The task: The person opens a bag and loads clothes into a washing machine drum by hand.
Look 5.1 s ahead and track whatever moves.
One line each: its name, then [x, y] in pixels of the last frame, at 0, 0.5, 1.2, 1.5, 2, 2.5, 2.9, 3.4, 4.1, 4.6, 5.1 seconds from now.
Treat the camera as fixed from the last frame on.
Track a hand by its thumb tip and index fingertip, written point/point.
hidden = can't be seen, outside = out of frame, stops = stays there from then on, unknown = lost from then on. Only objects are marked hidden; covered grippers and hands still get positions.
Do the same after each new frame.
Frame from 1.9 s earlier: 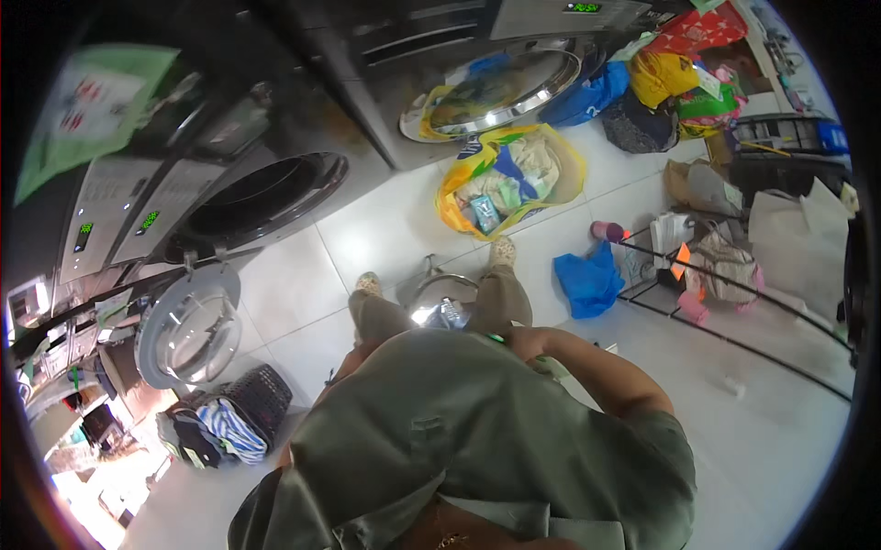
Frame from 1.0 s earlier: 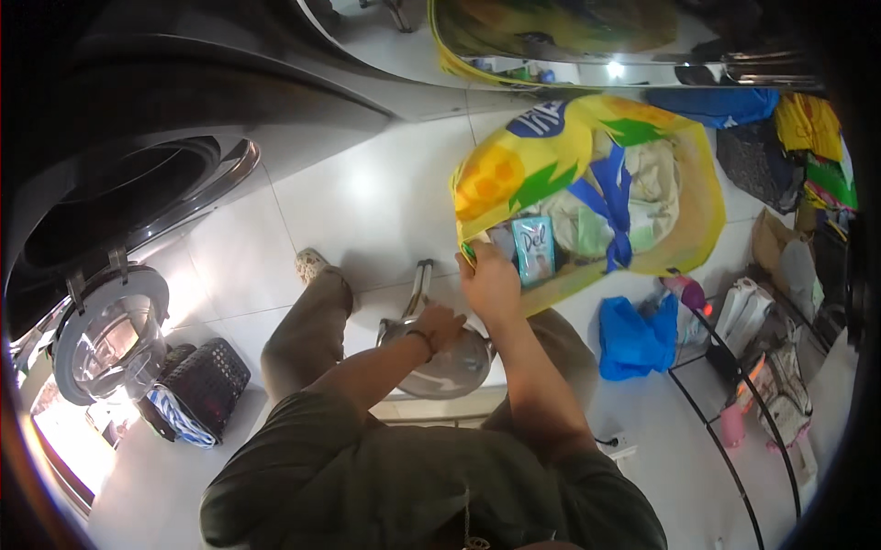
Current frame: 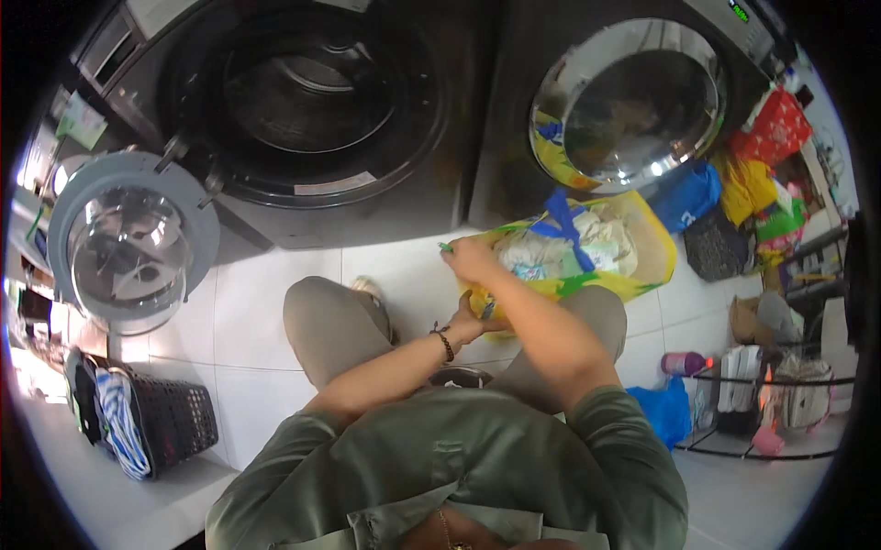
yellow tote bag with blue handles: [567, 258] [492, 265] [497, 273] [495, 272] [497, 272] [498, 287] [498, 284] [499, 280] stops
teal detergent sachet strip: [530, 271] [530, 271] [455, 313] [459, 270] [711, 284] hidden hidden hidden [637, 357] stops
green pen: [446, 247] [456, 251] [471, 256] [479, 259] [732, 290] [541, 339] [549, 356] [531, 294] [499, 284] [518, 271] [497, 273]
left hand: [498, 321]/[468, 295] [446, 283]/[405, 255] [446, 370]/[432, 362] [445, 367]/[439, 360] [469, 360]/[478, 339] [470, 379]/[489, 374] [480, 366]/[488, 355] [468, 266]/[480, 243] [485, 283]/[487, 271] [480, 257]/[475, 260] [483, 274]/[477, 271]
right hand: [442, 253]/[450, 254] [458, 227]/[457, 225] [447, 312]/[452, 280] [477, 260]/[477, 250] [720, 284]/[728, 271] [559, 337]/[548, 333] [564, 352]/[562, 355] [532, 300]/[532, 292] [491, 290]/[496, 281] [513, 270]/[517, 263] [491, 282]/[500, 278]

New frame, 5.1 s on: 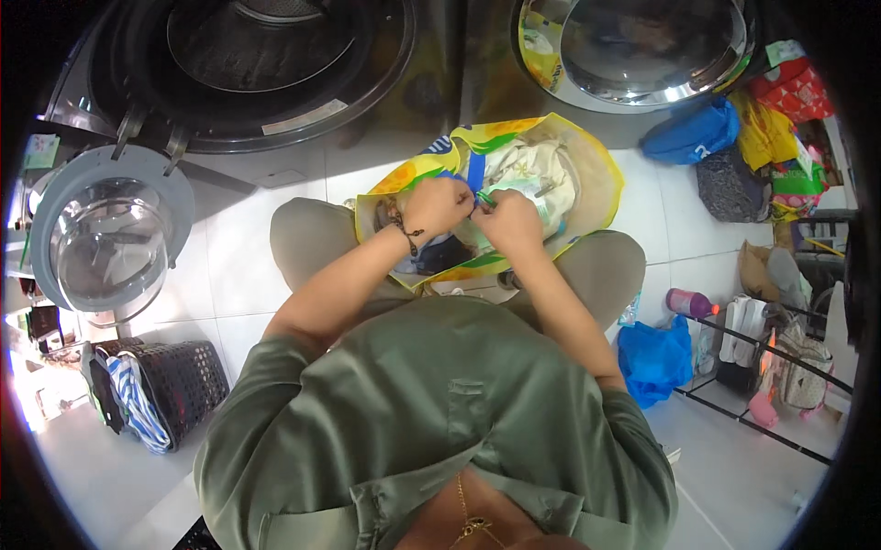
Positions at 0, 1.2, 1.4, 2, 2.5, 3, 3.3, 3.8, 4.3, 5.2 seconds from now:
yellow tote bag with blue handles: [489, 202] [491, 206] [487, 201] [498, 199] [497, 196] [490, 192] [490, 192] [490, 192] [507, 196] [516, 192]
green pen: [486, 199] [510, 180] [504, 171] [474, 221] [472, 224] [543, 173] [549, 176] [561, 156] [671, 198] hidden
green paper slip with white label: [516, 190] [516, 190] [516, 190] [516, 190] [516, 190] [516, 190] [534, 199] [539, 194] [654, 180] hidden
left hand: [470, 202]/[464, 198] [479, 176]/[476, 180] [473, 169]/[468, 165] [478, 179]/[467, 176] [465, 162]/[461, 146] [508, 183]/[507, 179] [513, 213]/[519, 188] [519, 169]/[513, 157] [502, 194]/[517, 156] [503, 307]/[499, 314]
right hand: [480, 210]/[491, 205] [481, 188]/[491, 197] [475, 181]/[484, 184] [469, 219]/[477, 215] [474, 225]/[466, 204] [536, 177]/[545, 173] [537, 191]/[548, 182] [545, 161]/[553, 158] [658, 181]/[659, 181] [670, 200]/[676, 192]

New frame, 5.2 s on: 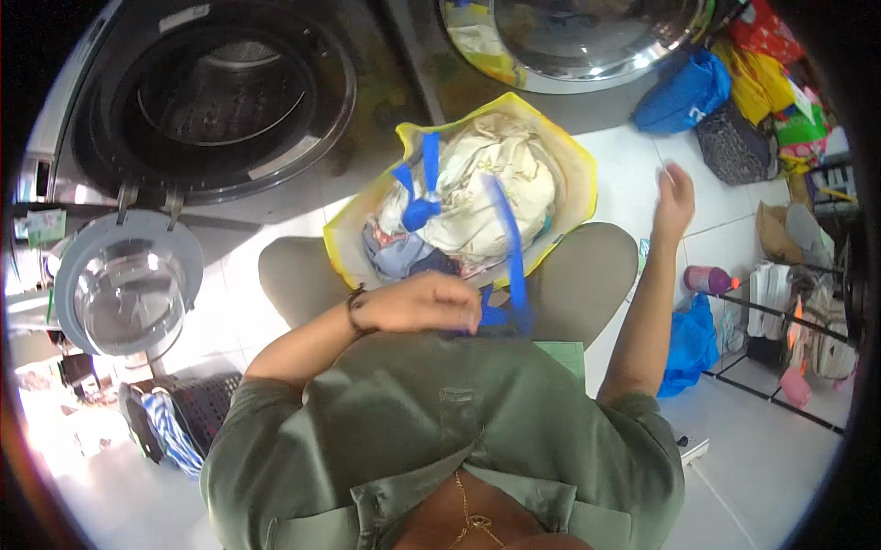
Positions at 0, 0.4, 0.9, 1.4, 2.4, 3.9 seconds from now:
yellow tote bag with blue handles: [464, 203] [452, 204] [348, 268] stops
cream patterned cloth: [493, 186] [477, 194] [220, 117] [343, 184] [424, 202] [214, 92]
white shorts: hidden hidden [458, 204] [458, 204] hidden [443, 129]
left hand: [471, 321]/[470, 328] [444, 308]/[450, 301] [235, 185]/[250, 130] [340, 170]/[322, 135] [253, 144]/[258, 145] [410, 178]/[363, 110]
right hand: [661, 174]/[668, 164] [484, 181]/[469, 172] outside [421, 93]/[435, 86] [476, 143]/[458, 140] [504, 26]/[471, 24]

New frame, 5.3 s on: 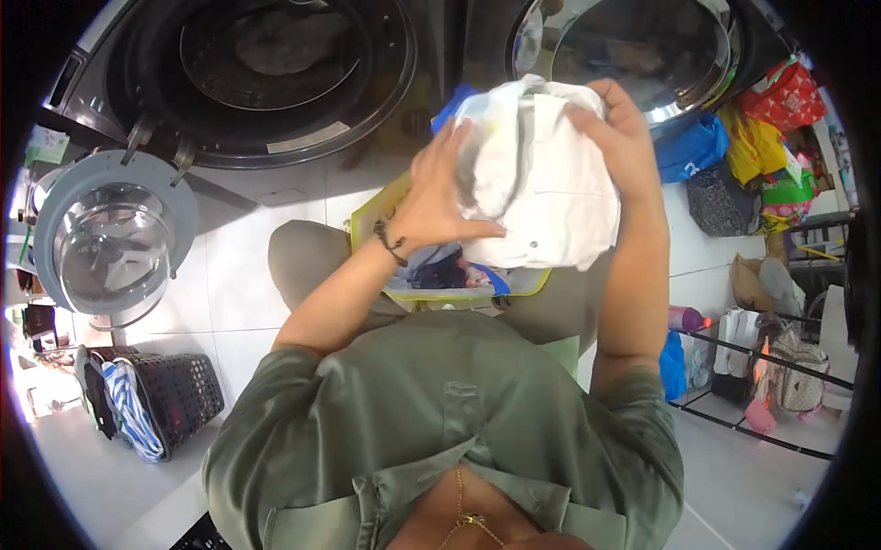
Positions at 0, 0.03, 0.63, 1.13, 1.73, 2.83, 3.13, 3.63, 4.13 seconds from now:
white shorts: [537, 176] [536, 177] [497, 195] [353, 98] [398, 142] [501, 201] [446, 208] [467, 202] [480, 219]
left hand: [485, 208]/[455, 125] [494, 214]/[468, 131] [446, 229]/[445, 226] [265, 31]/[275, 19] [387, 122]/[383, 107] [414, 178]/[418, 178] [477, 161]/[468, 166] [510, 272]/[512, 268] [487, 299]/[478, 178]
right hand: [569, 119]/[571, 105] [577, 108]/[576, 96] [544, 120]/[531, 110] [497, 169]/[501, 161] [455, 184]/[443, 156] [569, 200]/[579, 181] [485, 231]/[483, 216] [497, 302]/[500, 285] [502, 242]/[499, 223]

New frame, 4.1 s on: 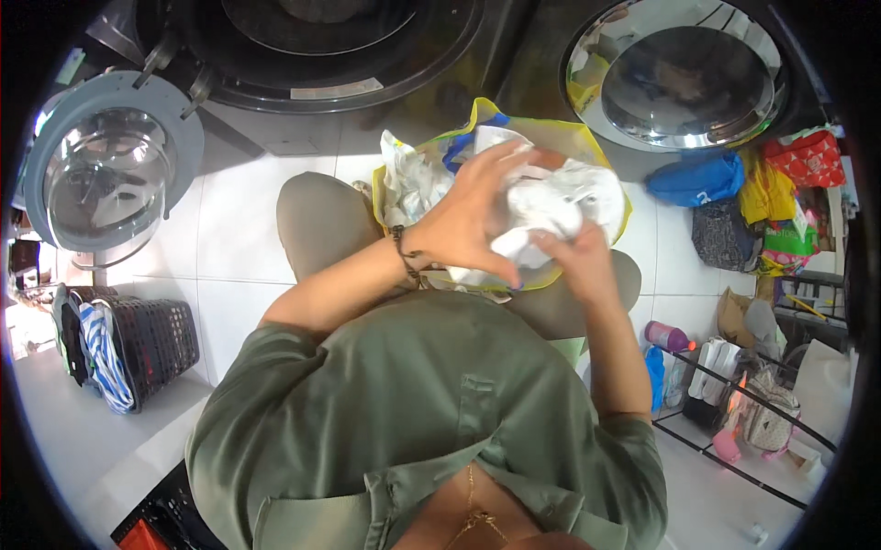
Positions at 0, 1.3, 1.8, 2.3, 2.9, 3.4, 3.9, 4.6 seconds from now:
white shorts: [553, 206] outside outside outside hidden hidden hidden hidden
small white printed garment: [410, 179] [419, 207] [462, 182] outside outside stops
white and pink floral garment: hidden hidden hidden [446, 182] [464, 193] [529, 129] [341, 12] [377, 6]
light blue garment: hidden hidden [428, 231] [428, 231] [428, 231] [428, 231] [428, 231] [444, 198]
left hand: [515, 286]/[530, 163] [422, 186]/[430, 181] [436, 176]/[445, 164] [349, 7]/outside [456, 201]/[448, 189] [471, 53]/[465, 64] outside [424, 178]/[418, 171]
right hand: [536, 231]/[535, 212] [545, 153]/[539, 149] [579, 141]/[570, 153] [598, 141]/[590, 158] [605, 135]/[589, 132] [560, 120]/[533, 107] [564, 123]/[553, 121] [532, 135]/[540, 113]

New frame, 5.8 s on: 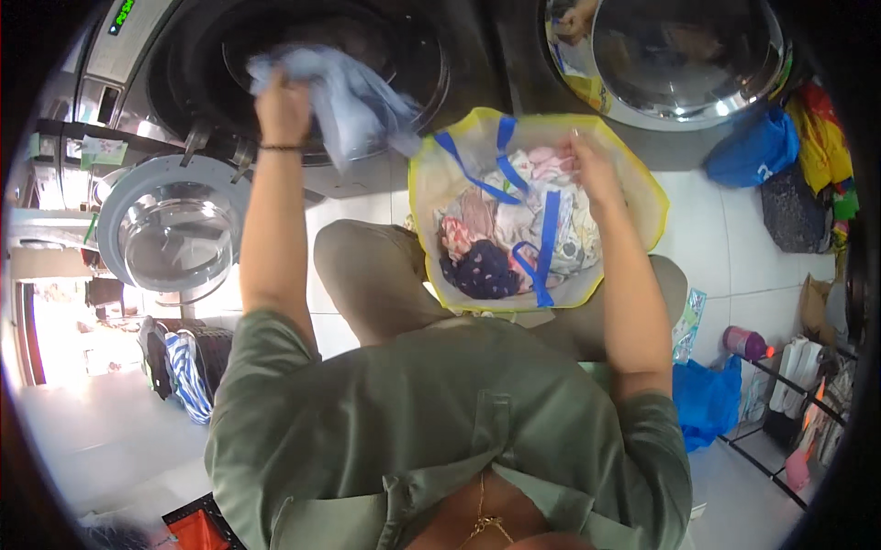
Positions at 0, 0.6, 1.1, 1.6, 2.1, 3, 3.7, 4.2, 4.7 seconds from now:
yellow tote bag with blue handles: [534, 210] [531, 210] [526, 210] [526, 210] [526, 210] [542, 224] [475, 217] [475, 217] [468, 200]
light blue garment: [341, 99] [299, 80] [299, 80] [299, 80] [299, 80] [299, 80] [299, 80] hidden hidden
red and white patterned garment: [456, 236] [460, 238] [437, 142] [485, 219] [418, 227] hidden hidden hidden hidden
navy garment with pink hearts: [483, 271] [483, 271] [483, 271] [483, 271] [487, 275] [491, 279] [414, 169] [390, 127] [392, 124]
left hand: [286, 65]/[296, 63] [452, 234]/[463, 226] [425, 113]/[437, 107] [456, 193]/[462, 188] [407, 201]/[415, 204] [502, 246]/[495, 236] [350, 114]/[373, 108] [349, 156]/[345, 152] [435, 201]/[426, 205]
right hand: [571, 131]/[556, 143] [540, 143]/[540, 151] [487, 170]/[476, 167] [510, 326]/[494, 298] [390, 377]/[346, 375] [566, 143]/[564, 158] [376, 136]/[385, 138] [308, 76]/[317, 66] [526, 228]/[529, 205]

